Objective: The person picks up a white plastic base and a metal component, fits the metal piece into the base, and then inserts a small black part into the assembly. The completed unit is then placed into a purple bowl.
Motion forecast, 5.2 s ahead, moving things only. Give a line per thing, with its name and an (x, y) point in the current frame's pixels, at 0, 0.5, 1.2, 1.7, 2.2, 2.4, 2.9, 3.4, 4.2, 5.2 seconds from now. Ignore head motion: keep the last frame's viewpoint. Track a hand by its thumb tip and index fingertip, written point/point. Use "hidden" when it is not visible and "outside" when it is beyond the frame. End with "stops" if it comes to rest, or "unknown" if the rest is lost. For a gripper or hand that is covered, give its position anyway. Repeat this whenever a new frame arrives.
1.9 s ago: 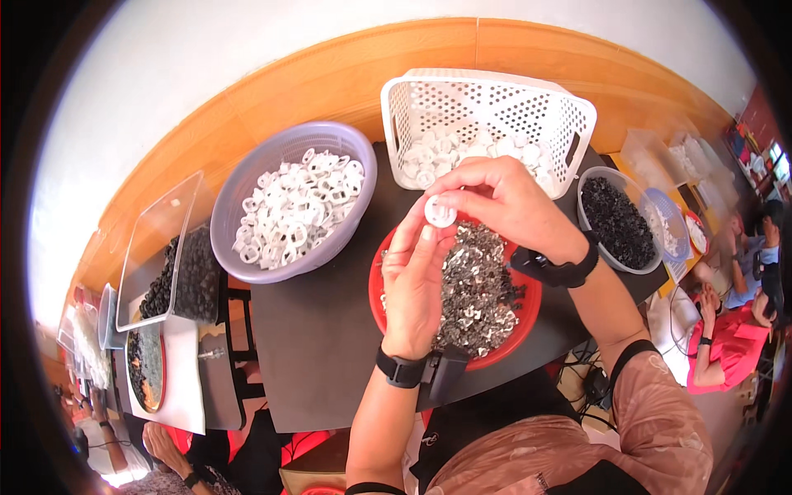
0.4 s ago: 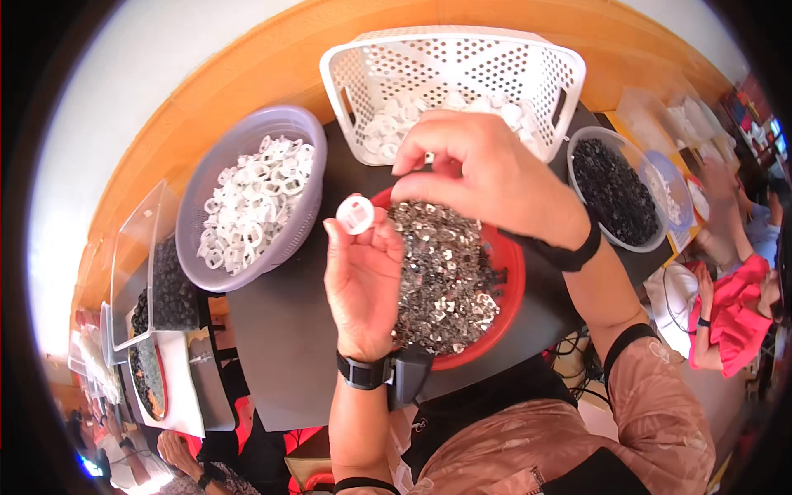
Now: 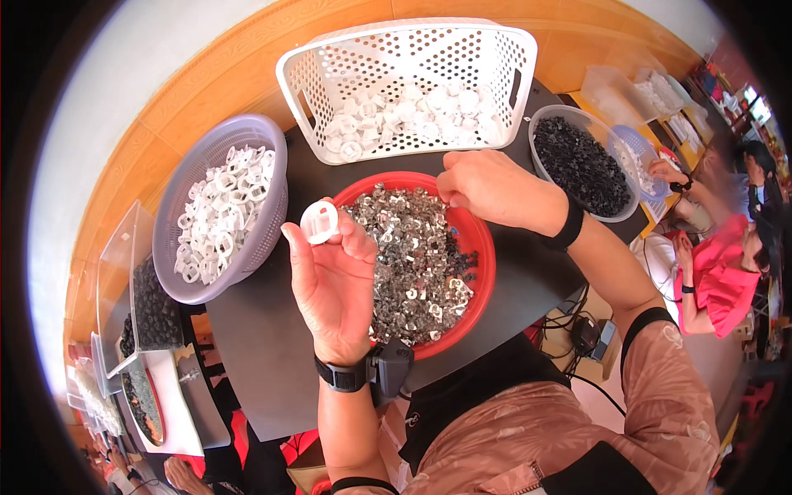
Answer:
round white plastic base: (319, 223) (343, 218) (350, 236) (355, 236) (331, 237) (344, 232) (348, 206) (339, 205) (334, 210) (323, 218)
small silver metal clip: hidden hidden (372, 208) (360, 212) (344, 207) (343, 197) (347, 205) (343, 205) (338, 207) (325, 219)
left hand: (280, 229)/(325, 203) (306, 219)/(336, 194) (371, 217)/(369, 216) (346, 214)/(355, 213) (339, 215)/(349, 216) (329, 215)/(343, 203) (343, 213)/(334, 181) (332, 212)/(331, 181) (324, 211)/(322, 180) (314, 225)/(315, 196)
right hand: (456, 196)/(456, 194) (456, 207)/(460, 204) (361, 201)/(371, 205) (354, 203)/(356, 209) (361, 212)/(369, 209) (354, 206)/(361, 199) (357, 193)/(365, 184) (364, 209)/(357, 202) (344, 196)/(336, 183) (337, 211)/(333, 208)

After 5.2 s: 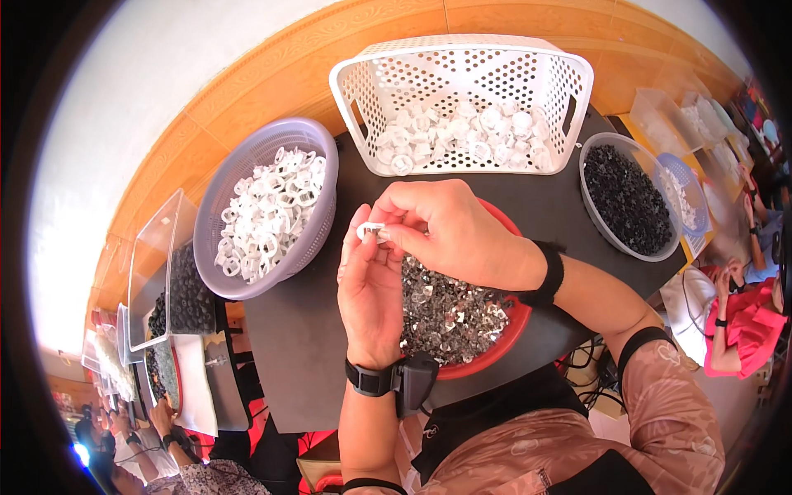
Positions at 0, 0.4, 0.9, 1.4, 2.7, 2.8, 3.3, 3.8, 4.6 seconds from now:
round white plastic base: (371, 231) (363, 231) (371, 355) (397, 363) (450, 193) (445, 170) (397, 141) (407, 152) (413, 145)
small black plastic part: hidden hidden hidden hidden (451, 156) (447, 135) (413, 121) (424, 130) (431, 125)
left hand: (362, 237)/(365, 207) (348, 241)/(355, 204) (347, 371)/(356, 324) (389, 369)/(388, 339) (429, 164)/(447, 160) (425, 142)/(439, 138) (402, 132)/(407, 122) (407, 129)/(416, 128) (409, 131)/(421, 122)
right hand: (387, 228)/(383, 224) (471, 190)/(470, 188) (515, 241)/(506, 240) (523, 248)/(525, 247) (463, 161)/(463, 157) (460, 139)/(460, 134) (441, 133)/(434, 123) (450, 129)/(447, 121) (456, 133)/(463, 127)

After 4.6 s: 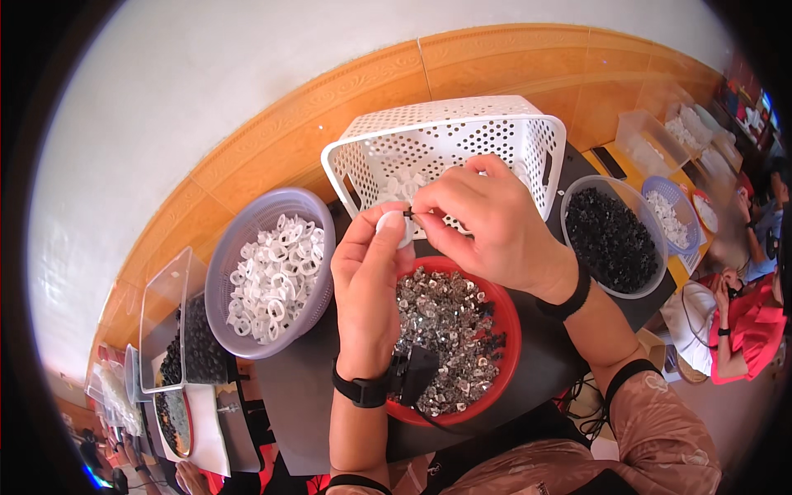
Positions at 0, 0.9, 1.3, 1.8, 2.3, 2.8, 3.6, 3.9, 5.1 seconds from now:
round white plastic base: (396, 229) (407, 214) (428, 202) (447, 184) (440, 183) (427, 190) (406, 201) (399, 217) hidden
left hand: (391, 218)/(401, 206) (388, 217)/(410, 188) (411, 213)/(422, 182) (445, 200)/(450, 174) (438, 198)/(444, 178) (444, 190)/(450, 200) (399, 211)/(410, 181) (386, 219)/(401, 189) (265, 236)/(302, 200)
right hand: (431, 218)/(436, 214) (427, 224)/(434, 219) (442, 217)/(440, 203) (475, 188)/(469, 182) (483, 170)/(472, 164) (462, 177)/(464, 170) (419, 218)/(430, 205) (413, 230)/(419, 217) (491, 188)/(491, 185)

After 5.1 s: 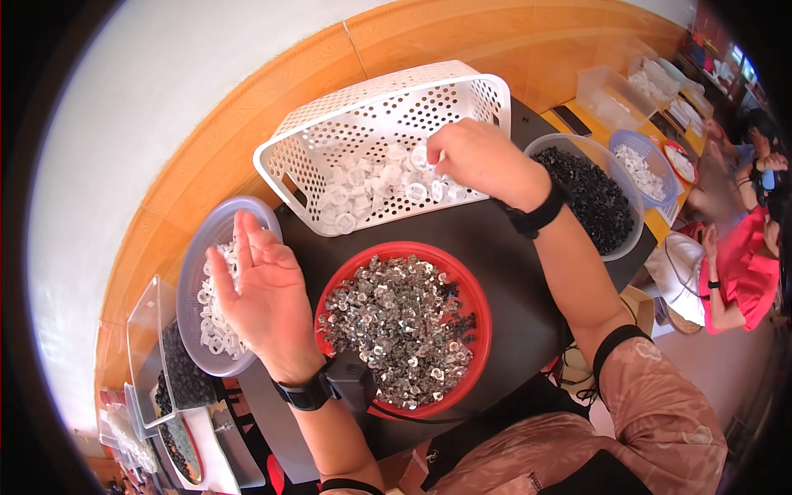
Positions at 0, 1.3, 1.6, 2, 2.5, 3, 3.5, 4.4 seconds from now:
round white plastic base: hidden (363, 193) (352, 200) (298, 196) (279, 221) (324, 223) (309, 251) (309, 245)
small silver metal clip: hidden hidden hidden hidden hidden (425, 269) (330, 203) (331, 199)
left hand: (208, 255)/(241, 210) (354, 217)/(348, 182) (343, 209)/(343, 172) (261, 220)/(296, 179) (218, 253)/(270, 178) (277, 216)/(317, 181) (316, 223)/(334, 218) (317, 216)/(329, 211)
right hand: (439, 162)/(438, 158) (374, 186)/(374, 178) (368, 187)/(367, 182) (449, 265)/(449, 262) (456, 286)/(455, 280) (438, 270)/(445, 266) (349, 196)/(343, 192) (352, 205)/(358, 196)

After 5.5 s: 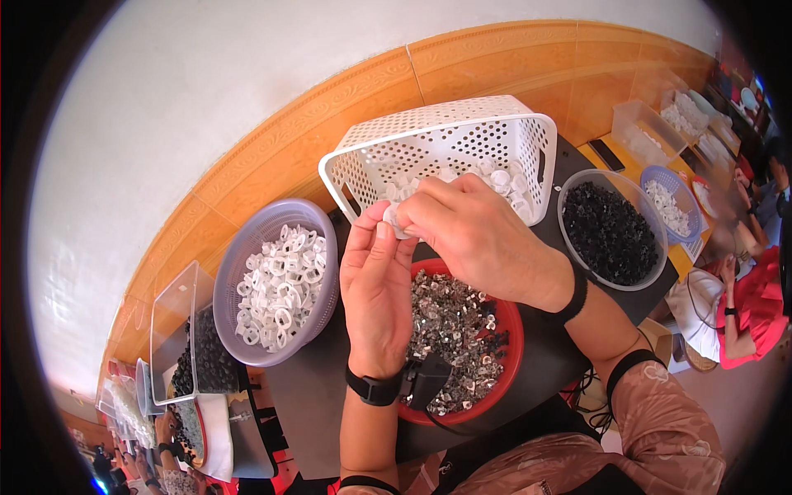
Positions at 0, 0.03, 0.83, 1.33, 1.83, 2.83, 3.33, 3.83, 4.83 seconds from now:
round white plastic base: (396, 220) (394, 221) (396, 222) (391, 218) (390, 221) (387, 230) (366, 217) (338, 250) (401, 291)
small silver metal clip: hidden hidden (399, 222) (390, 216) (390, 221) (386, 229) (367, 219) hidden hidden
left hand: (376, 227)/(386, 198) (376, 228)/(385, 200) (370, 225)/(382, 201) (393, 229)/(378, 197) (381, 230)/(379, 201) (376, 237)/(379, 205) (354, 227)/(361, 196) (320, 248)/(341, 212) (433, 268)/(436, 260)
right hand: (428, 235)/(413, 224) (427, 237)/(411, 225) (418, 217)/(408, 206) (409, 216)/(406, 211) (409, 220)/(405, 210) (407, 230)/(401, 220) (445, 226)/(443, 217) (500, 299)/(501, 295) (470, 260)/(465, 260)

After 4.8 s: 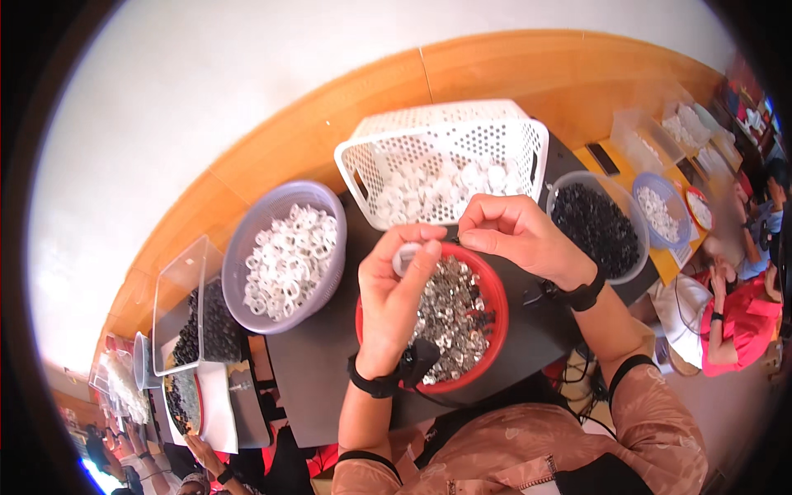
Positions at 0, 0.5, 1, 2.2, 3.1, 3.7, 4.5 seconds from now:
round white plastic base: (408, 260) (382, 251) (378, 242) (391, 242) (395, 243) (403, 221) (400, 213)
small black plastic part: (453, 231) (418, 225) (402, 216) stops
left hand: (436, 242)/(439, 236) (408, 232)/(406, 219) (386, 227)/(392, 222) (396, 223)/(400, 224) (379, 225)/(404, 217) (385, 217)/(404, 192) (393, 224)/(393, 199)
right hand: (467, 239)/(463, 239) (428, 219)/(423, 228) (421, 216)/(422, 208) (422, 217)/(420, 208) (422, 218)/(426, 210) (418, 221)/(424, 212) (417, 225)/(421, 215)

